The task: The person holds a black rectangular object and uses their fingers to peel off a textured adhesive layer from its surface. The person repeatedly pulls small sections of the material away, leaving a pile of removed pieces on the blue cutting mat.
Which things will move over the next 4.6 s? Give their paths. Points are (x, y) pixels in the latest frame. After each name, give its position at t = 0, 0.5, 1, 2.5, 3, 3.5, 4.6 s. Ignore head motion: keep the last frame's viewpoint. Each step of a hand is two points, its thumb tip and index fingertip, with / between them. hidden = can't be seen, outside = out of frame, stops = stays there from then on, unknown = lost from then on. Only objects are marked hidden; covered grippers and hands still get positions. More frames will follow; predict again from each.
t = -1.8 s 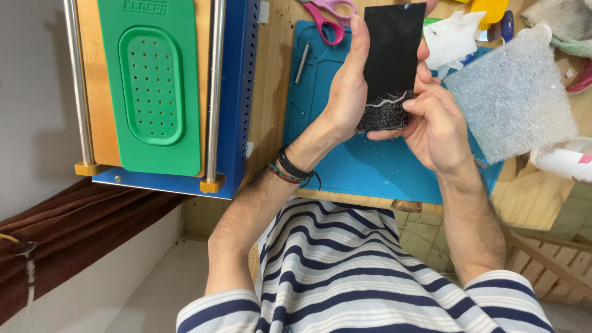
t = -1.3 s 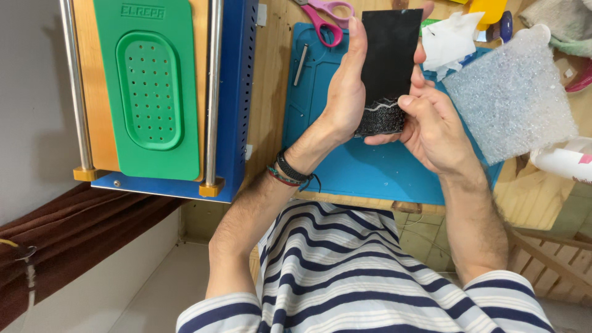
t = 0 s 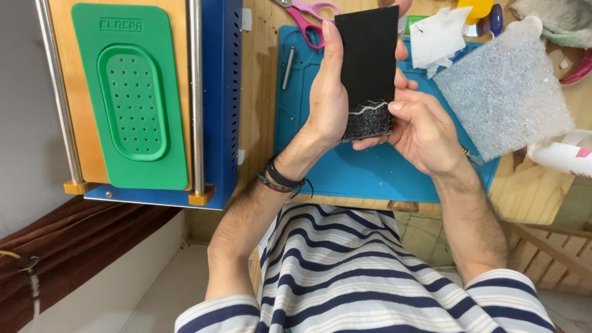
black phone screen panel: (368, 74) (359, 65) (364, 65) (357, 64) (366, 51) (374, 54) (379, 56)
left hand: (331, 35)/(399, 65) (317, 25)/(394, 54) (331, 34)/(393, 59) (319, 27)/(386, 32) (347, 33)/(396, 76) (350, 31)/(395, 84) (358, 35)/(402, 90)
right hand: (391, 111)/(361, 117) (383, 97)/(389, 93) (382, 92)/(388, 101) (388, 83)/(377, 92) (386, 79)/(391, 86) (399, 82)/(401, 89) (398, 82)/(384, 93)

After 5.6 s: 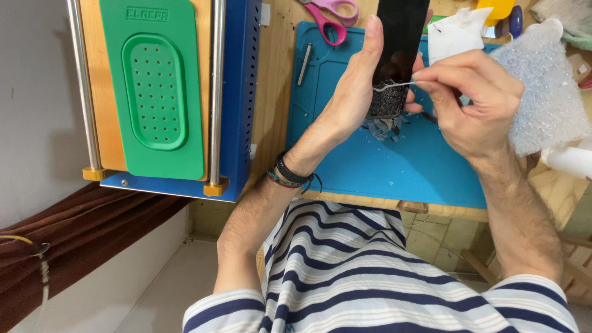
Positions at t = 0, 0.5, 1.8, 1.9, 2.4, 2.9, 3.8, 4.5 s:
black phone screen panel: (396, 54) (398, 52) (396, 54) (396, 51) (396, 51) (397, 49) (357, 45) (355, 41)
left hand: (372, 27)/(425, 80) (375, 32)/(430, 64) (372, 30)/(420, 82) (372, 26)/(420, 81) (360, 36)/(377, 13) (368, 31)/(428, 37) (310, 18)/(386, 37) (310, 16)/(387, 32)
right hand: (423, 76)/(422, 78) (393, 90)/(392, 84) (420, 80)/(423, 83) (435, 74)/(430, 78) (405, 93)/(397, 79) (399, 82)/(385, 92) (448, 41)/(441, 36) (426, 50)/(418, 41)

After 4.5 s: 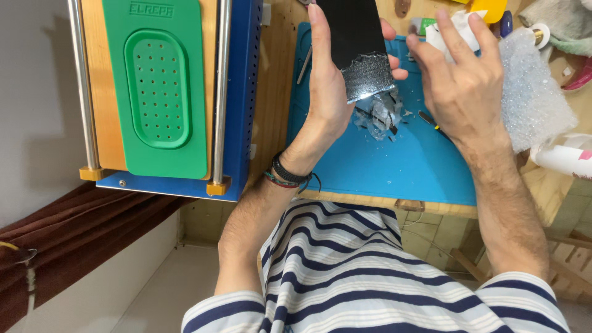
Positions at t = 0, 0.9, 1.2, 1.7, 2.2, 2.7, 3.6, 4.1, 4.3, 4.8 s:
black phone screen panel: (358, 42) (367, 31) (370, 34) (384, 41) (387, 43) (385, 42) (394, 47) (389, 47) stops
left hand: (314, 17)/(388, 33) (334, 10)/outside (337, 15)/outside (357, 20)/(413, 6) (359, 22)/(415, 8) (354, 22)/(416, 7) (361, 36)/(375, 33) (354, 35)/(389, 20) (356, 36)/(375, 33) (355, 37)/(369, 24)
right hand: (423, 52)/(415, 44) (419, 67)/(417, 64) (417, 62)/(427, 62) (425, 64)/(417, 60) (436, 63)/(426, 65) (429, 68)/(438, 70) (410, 77)/(404, 103) (425, 65)/(388, 55) (407, 77)/(400, 109) (413, 73)/(418, 110)

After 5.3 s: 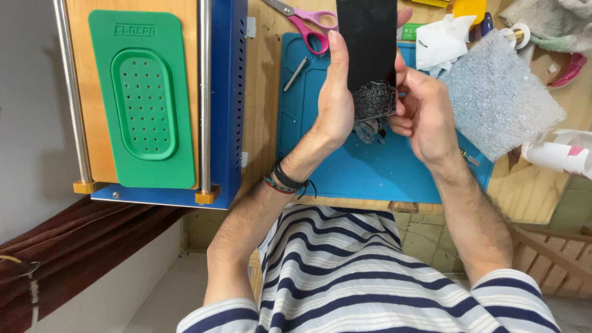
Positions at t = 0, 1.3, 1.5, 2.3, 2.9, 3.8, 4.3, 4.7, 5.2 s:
black phone screen panel: (370, 56) (370, 59) (365, 61) (373, 59) (374, 60) (382, 56) (386, 55) stops
left hand: (333, 44)/(364, 30) (332, 56)/(369, 44) (329, 53)/(394, 22) (338, 59)/(390, 53) (336, 56)/(403, 26) (344, 43)/(370, 36) (349, 41)/(387, 41) (349, 42)/(386, 46) (349, 43)/(393, 50)
right hand: (408, 76)/(392, 100) (388, 81)/(379, 101) (379, 93)/(367, 65) (388, 81)/(374, 69) (383, 85)/(377, 53) (401, 82)/(388, 70) (399, 89)/(380, 65) (378, 97)/(373, 73) (380, 97)/(375, 75)

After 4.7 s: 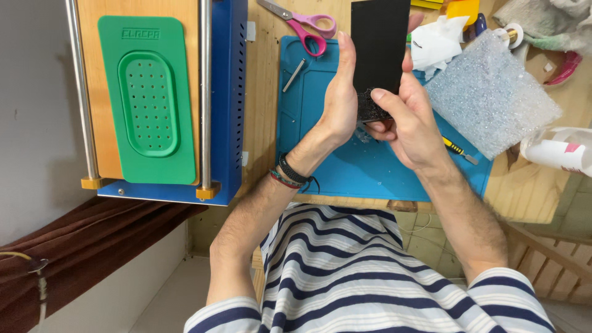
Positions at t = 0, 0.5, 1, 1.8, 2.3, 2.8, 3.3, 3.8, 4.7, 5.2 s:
black phone screen panel: (378, 58) (380, 58) (380, 59) (384, 57) (378, 57) (377, 59) (377, 58) (361, 54) (358, 53) (364, 55)
left hand: (344, 43)/(381, 47) (343, 44)/(388, 51) (345, 45)/(401, 79) (348, 48)/(401, 55) (339, 41)/(369, 40) (341, 40)/(384, 42) (339, 39)/(382, 39) (324, 38)/(370, 32) (322, 37)/(355, 20) (332, 38)/(396, 20)
right hand: (373, 95)/(368, 73) (375, 96)/(370, 75) (375, 106)/(370, 70) (376, 84)/(375, 92) (382, 103)/(376, 56) (379, 99)/(367, 89) (379, 99)/(364, 80) (399, 80)/(387, 93) (410, 76)/(388, 83) (382, 89)/(384, 99)

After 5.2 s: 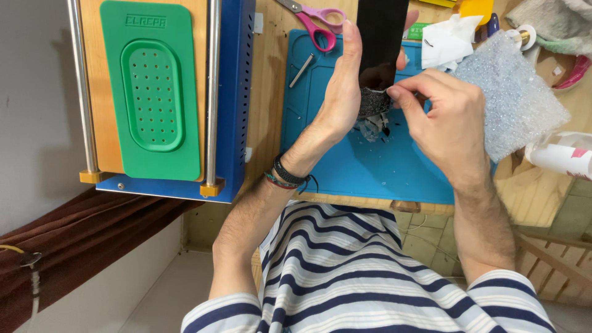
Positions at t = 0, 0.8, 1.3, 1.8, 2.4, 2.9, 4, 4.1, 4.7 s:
black phone screen panel: (378, 53) (368, 51) (372, 50) (389, 46) (389, 50) (386, 49) stops
left hand: (347, 33)/(412, 18) (333, 28)/(400, 18) (341, 40)/(396, 21) (372, 38)/(404, 85) (364, 34)/(372, 91) (358, 33)/(409, 79) (364, 38)/(359, 75) (365, 38)/(361, 75) (361, 36)/(396, 86)
right hand: (393, 89)/(395, 99) (410, 83)/(407, 81) (396, 78)/(399, 102) (403, 69)/(411, 92) (410, 92)/(415, 98) (412, 85)/(416, 91) (404, 81)/(404, 88) (405, 84)/(408, 88) (407, 80)/(413, 87)

